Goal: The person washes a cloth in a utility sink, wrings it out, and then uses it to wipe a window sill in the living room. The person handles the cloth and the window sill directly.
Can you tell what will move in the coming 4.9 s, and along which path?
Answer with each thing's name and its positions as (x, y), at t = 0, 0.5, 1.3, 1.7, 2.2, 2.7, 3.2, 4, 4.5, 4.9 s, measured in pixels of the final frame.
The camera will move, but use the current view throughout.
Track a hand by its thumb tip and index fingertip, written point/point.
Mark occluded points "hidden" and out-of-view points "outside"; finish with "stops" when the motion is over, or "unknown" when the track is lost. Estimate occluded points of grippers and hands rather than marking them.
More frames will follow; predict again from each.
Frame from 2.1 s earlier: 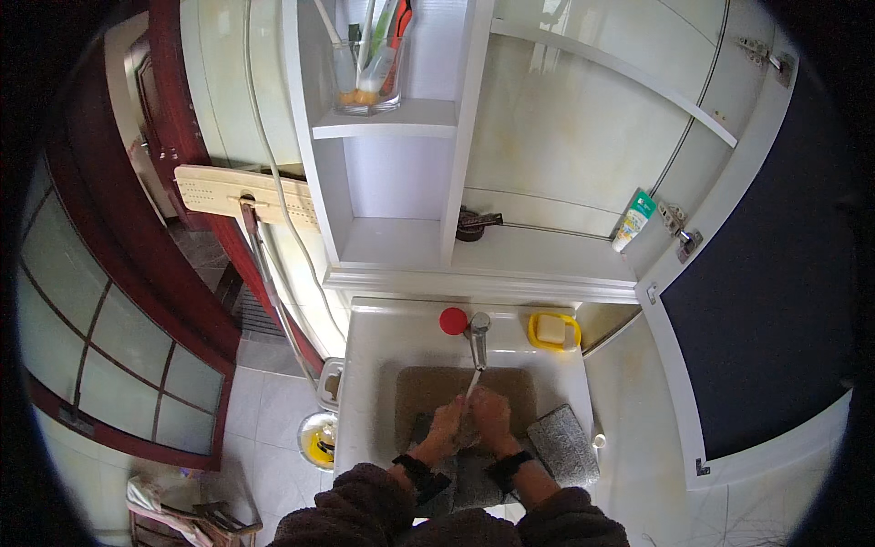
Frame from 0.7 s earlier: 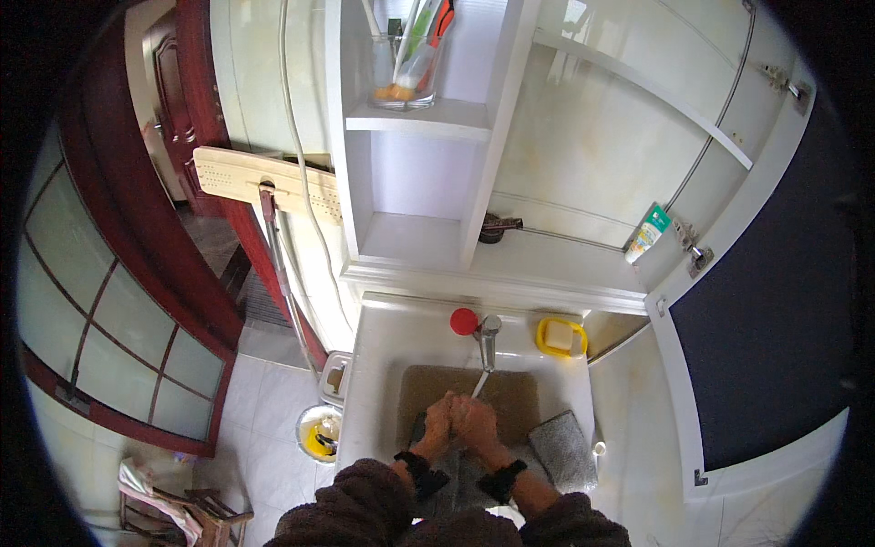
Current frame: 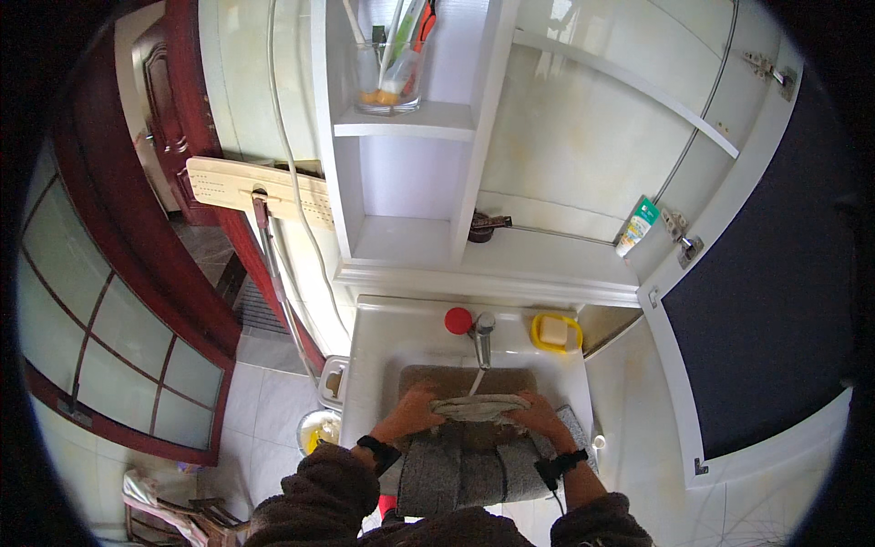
light grey wash cloth: (477, 408) (448, 424) (476, 412) (474, 404) (471, 394) (492, 398) (485, 397) stops
grey scouring pad: (429, 477) (429, 477) (429, 477) (429, 477) (429, 477) (425, 454) (405, 460) (361, 462) (300, 446) (298, 423)
grey scouring pad: (479, 480) (479, 480) (479, 480) (479, 480) (479, 480) (479, 480) (479, 480) (406, 473) (320, 461) (302, 457)
left hand: (437, 417)/(443, 396) (446, 399)/(463, 404) (451, 421)/(446, 401) (437, 398)/(451, 391) (460, 394)/(447, 375) (417, 505)/(423, 475) (408, 515)/(411, 488) (365, 466)/(364, 455) (320, 441)/(329, 429) (310, 400)/(295, 369)
right hand: (503, 420)/(502, 399) (446, 416)/(449, 409) (501, 401)/(500, 394) (447, 415)/(455, 414) (494, 389)/(498, 385) (487, 431)/(502, 405) (462, 452)/(470, 431) (414, 449)/(410, 444) (355, 387)/(344, 394) (348, 385)/(350, 377)

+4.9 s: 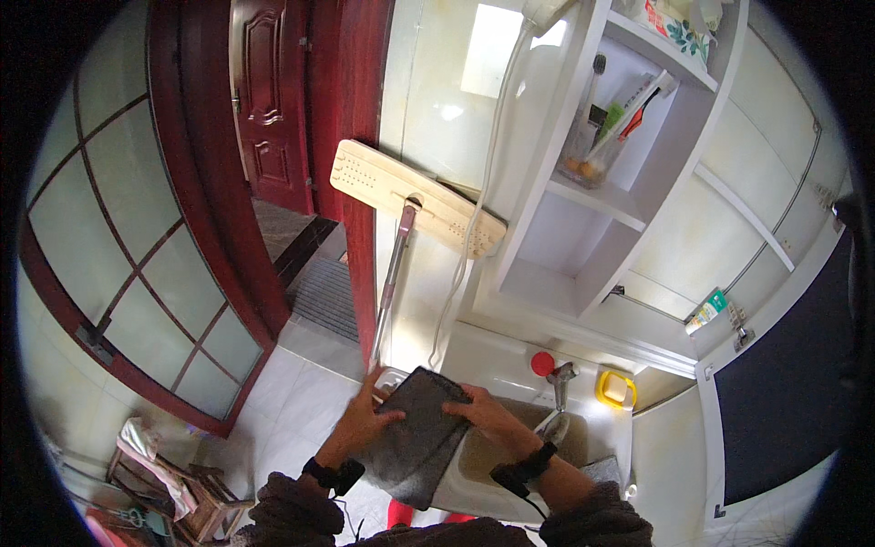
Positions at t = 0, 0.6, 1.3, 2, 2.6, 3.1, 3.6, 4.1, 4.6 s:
light grey wash cloth: (555, 429) (555, 429) (519, 448) (510, 431) (480, 433) (487, 439) stops
grey scouring pad: (414, 433) (460, 354) (468, 352) stops
grey scouring pad: (435, 468) (442, 383) (470, 380) stops
grey scouring pad: (580, 497) (580, 497) (580, 497) (580, 497) (575, 512) (623, 492) (660, 489) (621, 502) (623, 510)
left hand: (403, 411)/(390, 377) (419, 450)/(415, 430) (514, 436)/(514, 443) (495, 443)/(489, 418) (486, 454)/(477, 429) (489, 453)/(479, 434) (485, 450)/(478, 436) (490, 446)/(482, 429) (590, 496)/(591, 503)
right hand: (444, 403)/(440, 396) (504, 367)/(525, 354) (504, 445)/(508, 434) (527, 436)/(531, 429) (576, 520)/(573, 502) (593, 510)/(588, 494) (631, 514)/(639, 492) (572, 514)/(592, 490) (585, 513)/(598, 495)

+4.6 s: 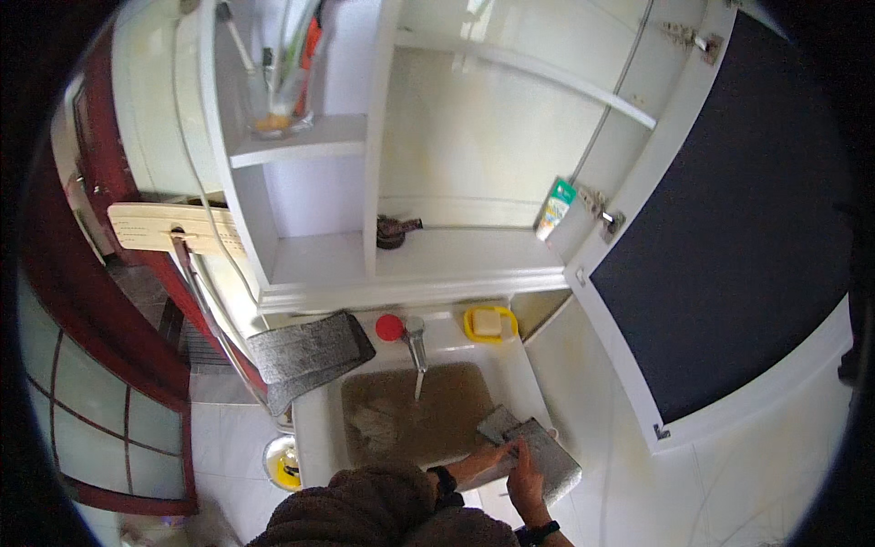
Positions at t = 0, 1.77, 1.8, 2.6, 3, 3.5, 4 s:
grey scouring pad: (545, 459) outside outside hidden hidden hidden hidden
left hand: (511, 448)/(518, 452) outside outside unknown
right hand: (516, 466)/(520, 443) (303, 382)/(308, 354) (293, 390)/(297, 361) unknown

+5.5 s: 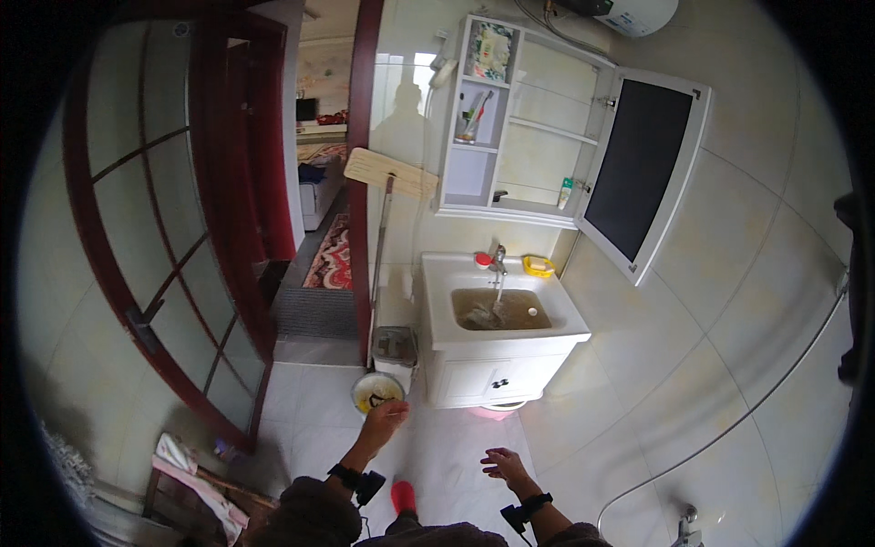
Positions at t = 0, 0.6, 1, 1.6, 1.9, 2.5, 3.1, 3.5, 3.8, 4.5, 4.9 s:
left hand: (404, 414)/(406, 406) (477, 327)/(476, 329) (476, 320)/(483, 325) (476, 318)/(476, 322) (472, 341)/(474, 343) (470, 308)/(472, 318) (484, 330)/(480, 322) (480, 316)/(475, 322) (478, 340)/(468, 339) (488, 311)/(483, 310) (474, 327)/(463, 331)
right hand: (488, 452)/(485, 452) (508, 333)/(507, 336) (480, 337)/(481, 327) (495, 321)/(494, 322) (482, 334)/(482, 332) (505, 328)/(500, 317) (477, 320)/(475, 325) (498, 322)/(495, 315) (492, 339)/(496, 338) (496, 329)/(497, 325) (491, 330)/(493, 327)

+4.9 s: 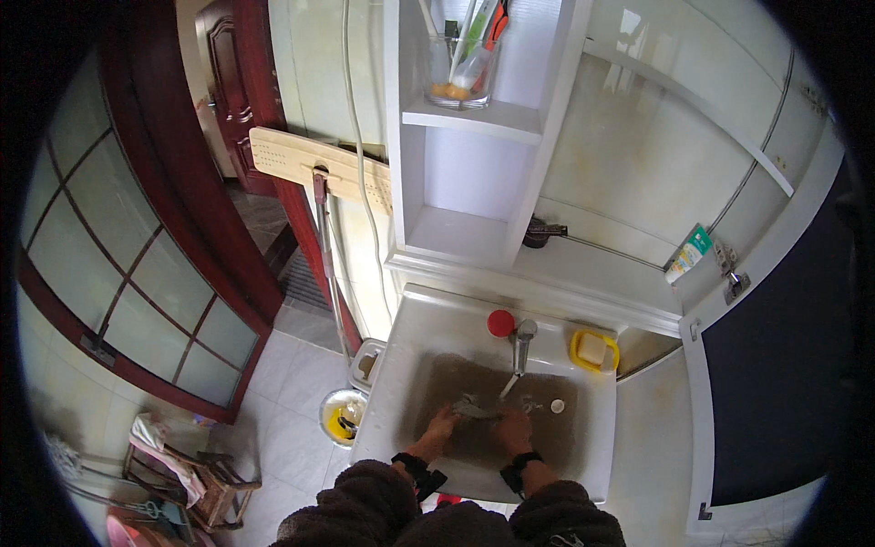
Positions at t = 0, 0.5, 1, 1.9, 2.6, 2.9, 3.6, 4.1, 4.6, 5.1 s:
light grey wash cloth: (477, 409) (465, 403) (462, 426) (472, 415) (475, 415) (478, 412) (480, 411) (464, 405) (474, 421) (463, 415)
left hand: (460, 411)/(450, 401) (460, 398)/(471, 405) (455, 413)/(465, 408) (466, 419)/(476, 417) (453, 407)/(452, 404) (470, 416)/(476, 416) (454, 416)/(450, 406) (481, 412)/(479, 405) (459, 421)/(447, 405) (472, 418)/(478, 404)
right hand: (485, 420)/(495, 410) (478, 407)/(484, 410) (455, 410)/(456, 410) (470, 420)/(474, 411) (498, 411)/(507, 406) (484, 414)/(490, 407) (503, 409)/(509, 403) (458, 417)/(476, 411) (496, 423)/(504, 420) (462, 412)/(460, 408)

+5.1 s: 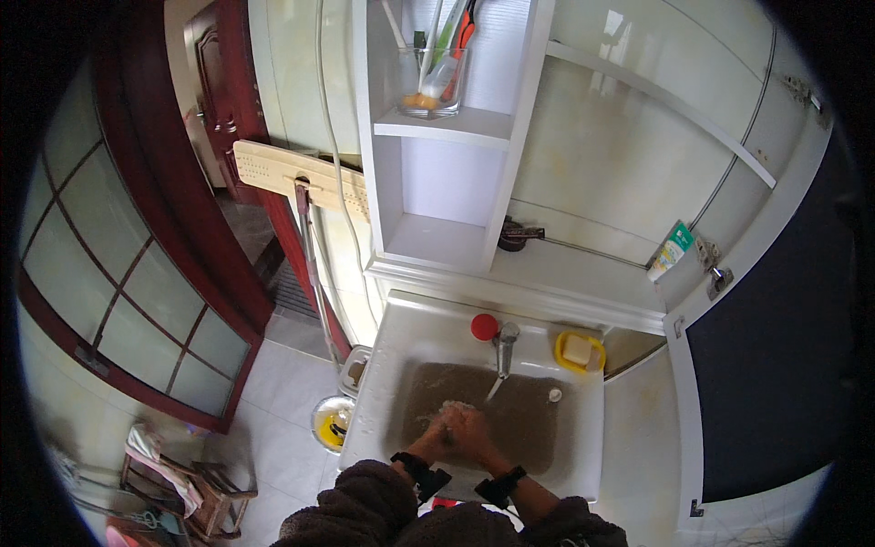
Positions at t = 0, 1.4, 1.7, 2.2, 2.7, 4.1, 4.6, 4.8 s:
light grey wash cloth: (451, 418) (456, 428) (443, 431) (444, 419) (417, 437) stops
small white cap: (555, 395) (555, 395) (555, 395) (555, 395) (555, 395) (555, 395) (548, 390) (542, 361)
left hand: (460, 422)/(466, 408) (453, 444)/(451, 416) (452, 453)/(455, 423) (442, 415)/(447, 406) (416, 429)/(422, 435) (415, 434)/(419, 447) stops
right hand: (449, 415)/(448, 412) (444, 423)/(448, 415) (434, 409)/(430, 413) (490, 354)/(499, 329) (485, 429)/(483, 426) (509, 410)/(512, 404) (534, 396)/(543, 384) (532, 361)/(537, 353)

